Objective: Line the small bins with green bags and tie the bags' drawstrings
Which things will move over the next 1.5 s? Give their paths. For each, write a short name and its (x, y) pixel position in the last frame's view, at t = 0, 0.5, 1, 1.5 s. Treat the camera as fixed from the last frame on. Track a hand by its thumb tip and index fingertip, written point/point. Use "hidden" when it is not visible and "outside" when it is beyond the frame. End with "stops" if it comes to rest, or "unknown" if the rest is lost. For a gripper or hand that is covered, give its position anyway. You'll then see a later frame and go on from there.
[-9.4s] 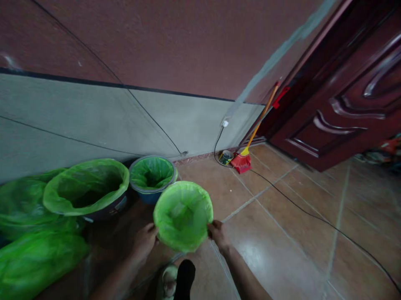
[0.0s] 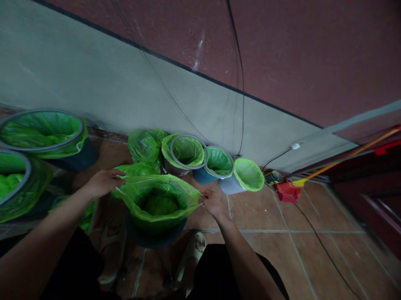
green drawstring bag: (159, 201) (160, 201) (161, 200) (164, 209)
left hand: (127, 182)/(127, 179) (139, 187)/(140, 181) (133, 178)/(130, 173) (168, 171)/(167, 158)

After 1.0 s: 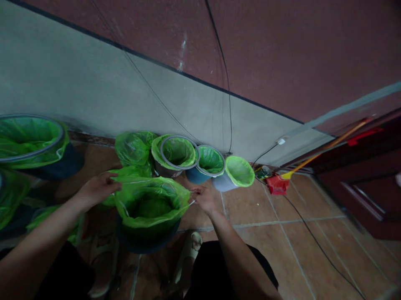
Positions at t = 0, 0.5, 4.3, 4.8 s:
green drawstring bag: (152, 203) (152, 213) (159, 218) (158, 215)
left hand: (120, 183)/(118, 178) (155, 174)/(153, 160) (161, 201)/(166, 201) (161, 194)/(163, 199)

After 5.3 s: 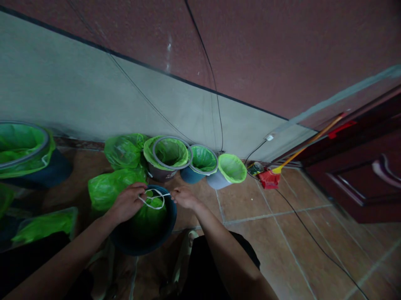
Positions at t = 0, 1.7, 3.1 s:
right hand: (167, 193)/(170, 201) (156, 201)/(156, 203) (161, 204)/(156, 203)

